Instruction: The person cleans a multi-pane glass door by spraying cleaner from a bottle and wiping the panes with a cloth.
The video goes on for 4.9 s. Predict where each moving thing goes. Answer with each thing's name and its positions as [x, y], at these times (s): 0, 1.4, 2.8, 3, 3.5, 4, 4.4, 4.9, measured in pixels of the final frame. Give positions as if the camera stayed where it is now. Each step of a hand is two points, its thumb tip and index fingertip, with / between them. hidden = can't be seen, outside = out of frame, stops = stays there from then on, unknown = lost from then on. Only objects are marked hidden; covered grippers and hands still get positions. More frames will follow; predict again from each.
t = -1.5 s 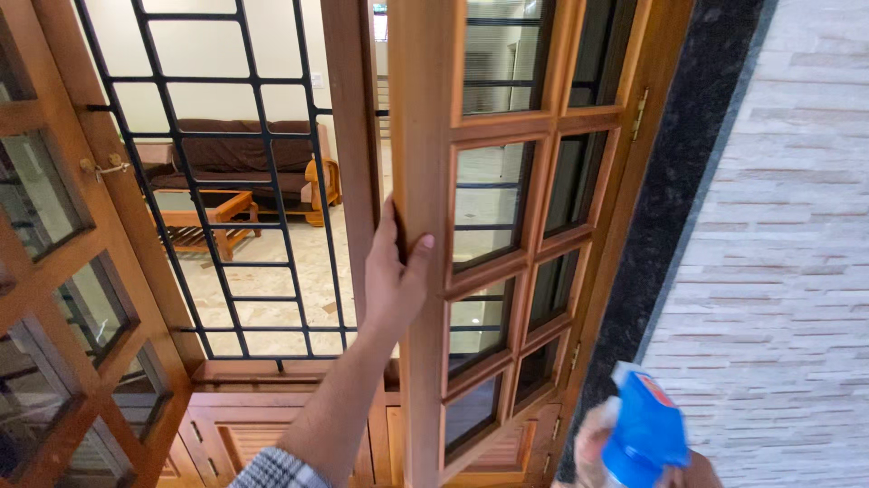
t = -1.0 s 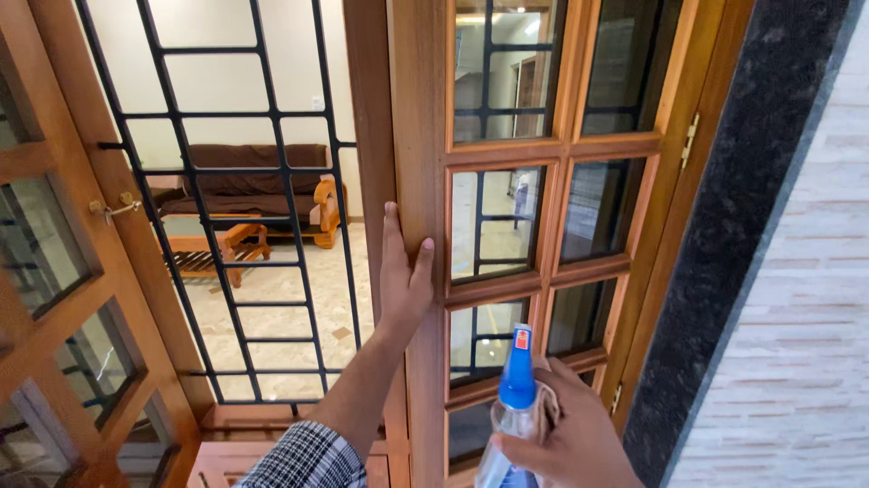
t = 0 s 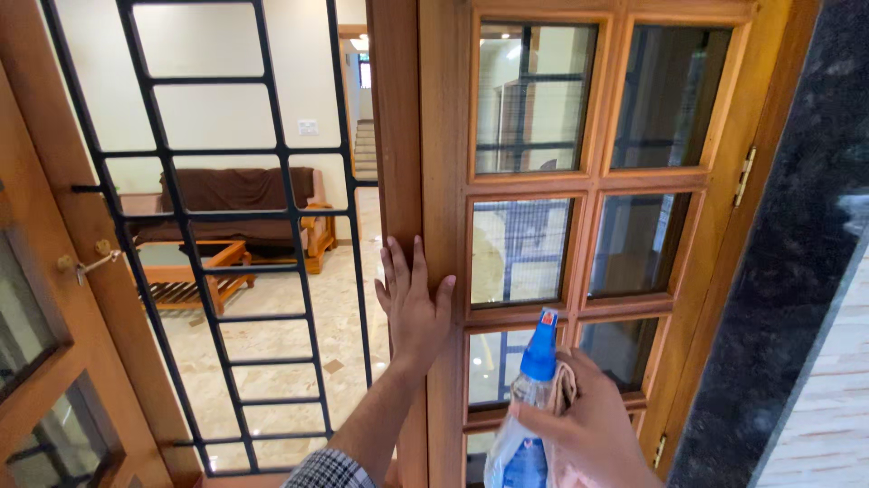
spray bottle with blue nozzle: [527, 418] outside outside outside outside outside outside outside
beige cloth: [565, 389] outside outside outside outside outside outside outside
wooden multi-pane glass door: [596, 183] [591, 137] stops
left hand: [449, 279]/[415, 241] outside outside outside outside outside outside unknown
right hand: [517, 405]/[532, 369] outside outside outside outside outside outside unknown

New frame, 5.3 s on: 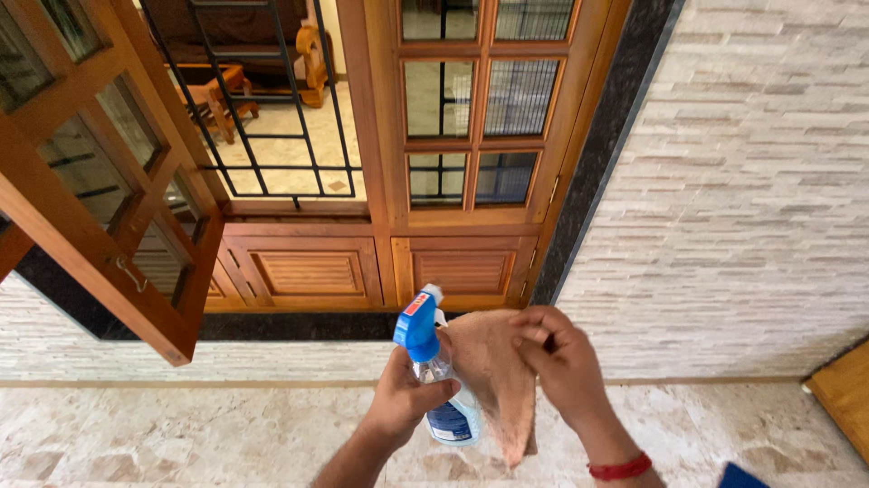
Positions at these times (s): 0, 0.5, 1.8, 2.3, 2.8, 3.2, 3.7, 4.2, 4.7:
spray bottle with blue nozzle: [434, 371] [476, 325] [379, 32] [371, 2] [367, 9] stops
beige cloth: [494, 373] [509, 320] outside outside outside [400, 42] outside outside [447, 53]
left hand: [454, 391]/[447, 351] [502, 351]/[489, 311] [389, 5]/outside outside outside outside outside stops
right hand: [510, 347]/[509, 327] [480, 329]/[488, 283] [459, 30]/outside outside [411, 6]/outside [414, 58]/[397, 42] [414, 5]/outside outside [460, 55]/[441, 50]

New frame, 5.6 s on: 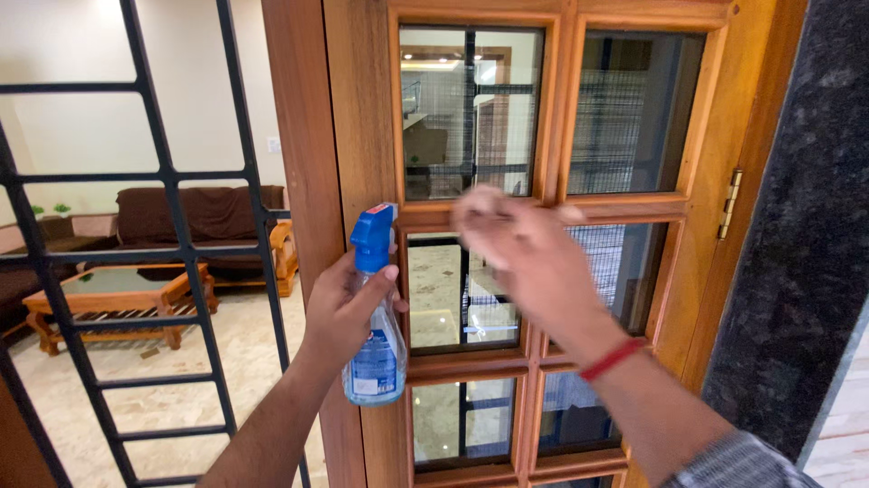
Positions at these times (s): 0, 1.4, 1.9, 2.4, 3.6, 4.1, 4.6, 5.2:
spray bottle with blue nozzle: [373, 314] [366, 315] [371, 313] [368, 318] [372, 304] [367, 307] [360, 301] [466, 444]
beige cloth: [481, 222] [667, 242] [574, 291] [596, 250] [563, 345] [633, 328] [550, 376] [554, 405]
left hand: [391, 271]/[396, 254] [375, 272]/[382, 252] [375, 271]/[382, 251] [372, 272]/[379, 252] [378, 260]/[386, 244] [374, 262]/[381, 242] [371, 262]/[378, 243] [515, 439]/[519, 389]
right hand: [495, 261]/[472, 220] [657, 283]/[661, 234] [574, 334]/[572, 275] [583, 284]/[608, 232] [577, 369]/[563, 343] [631, 371]/[625, 342] [546, 400]/[541, 355] [559, 397]/[539, 348]

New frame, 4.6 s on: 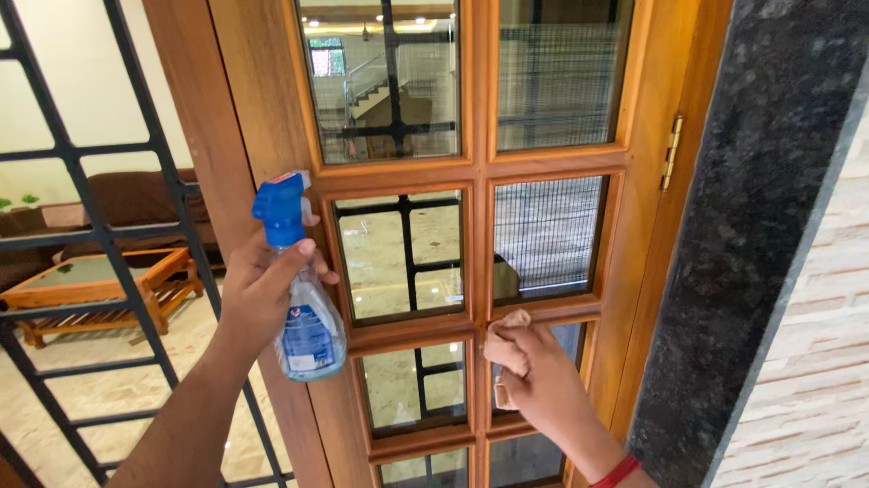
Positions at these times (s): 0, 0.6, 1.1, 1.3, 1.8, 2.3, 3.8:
spray bottle with blue nozzle: [299, 285] [405, 418] [332, 346] [313, 292] [311, 304] [313, 302] [323, 324]
beige cloth: [505, 350] [500, 377] [554, 285] [502, 273] [472, 192] [484, 214] [625, 249]
left hand: [306, 245]/[317, 226] [451, 411]/[460, 363] [360, 323]/[367, 278] [335, 262]/[343, 231] [333, 272]/[341, 243] [329, 273]/[339, 242] [335, 286]/[345, 259]
right hand: [501, 373]/[497, 329] [503, 369]/[488, 323] [544, 306]/[548, 255] [518, 296]/[504, 237] [473, 218]/[471, 169] [479, 246]/[479, 205] [623, 274]/[632, 216]

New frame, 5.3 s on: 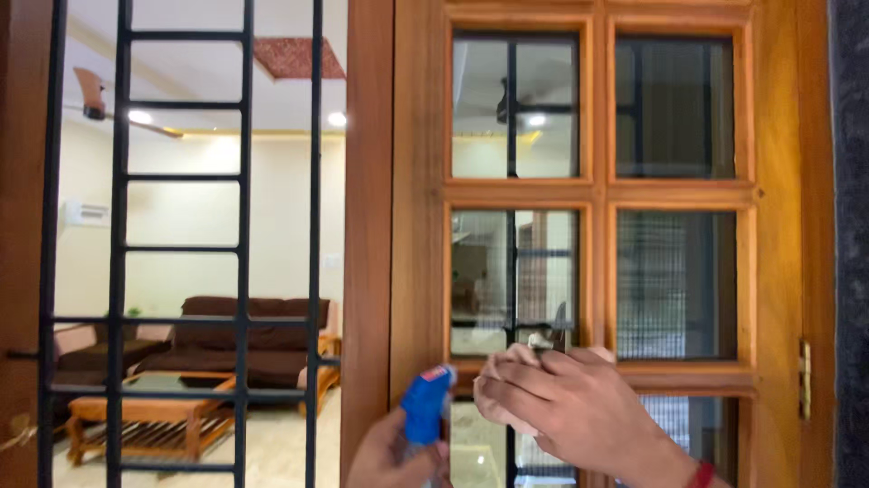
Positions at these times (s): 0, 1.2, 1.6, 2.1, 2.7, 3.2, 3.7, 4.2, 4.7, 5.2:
spray bottle with blue nozzle: [426, 441] [435, 424] [420, 412] [424, 413] [421, 414] [421, 418] [453, 403] [425, 396] [418, 394] [416, 391]
beige cloth: [505, 384] [479, 346] [479, 364] [499, 345] [484, 329] [561, 279] [568, 264] [541, 262] [485, 255] [474, 271]
left hand: [440, 450]/[442, 400] [452, 436]/[449, 390] [438, 365]/[441, 353] [442, 371]/[443, 368] [440, 369]/[441, 362] [442, 379]/[441, 368] [486, 378]/[483, 355] [446, 344]/[445, 331] [436, 342]/[438, 335] [433, 343]/[439, 332]
right hand: [527, 396]/[498, 371] [504, 362]/[473, 352] [502, 380]/[471, 373] [536, 345]/[482, 316] [537, 322]/[481, 313] [591, 313]/[534, 291] [583, 293]/[552, 253] [544, 302]/[532, 255] [508, 301]/[494, 273] [509, 321]/[485, 294]

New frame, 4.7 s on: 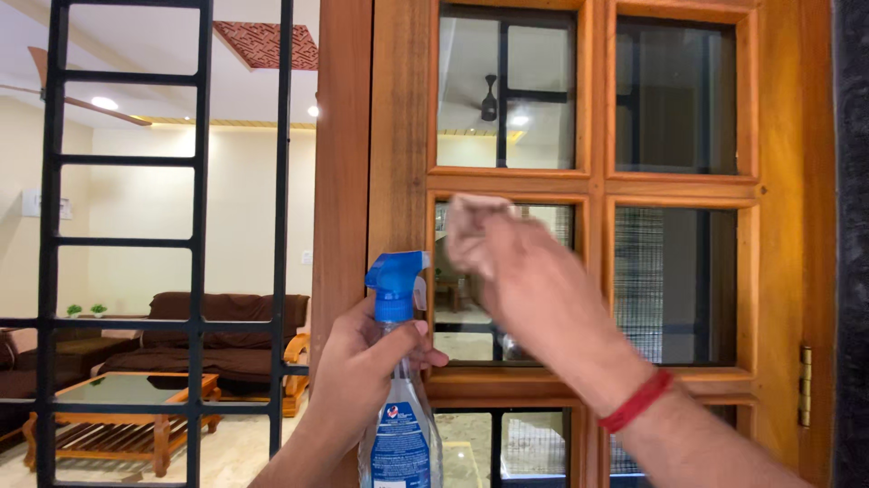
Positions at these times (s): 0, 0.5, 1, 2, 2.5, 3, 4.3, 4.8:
beige cloth: [471, 230] [460, 248] [467, 318] [536, 295] [508, 323] [543, 340] [537, 246] [507, 309]
right hand: [494, 279]/[481, 251] [495, 301]/[471, 273] [513, 318]/[471, 304] [552, 303]/[538, 291] [545, 328]/[514, 313] [581, 364]/[559, 352] [571, 269]/[570, 249] [502, 342]/[487, 320]

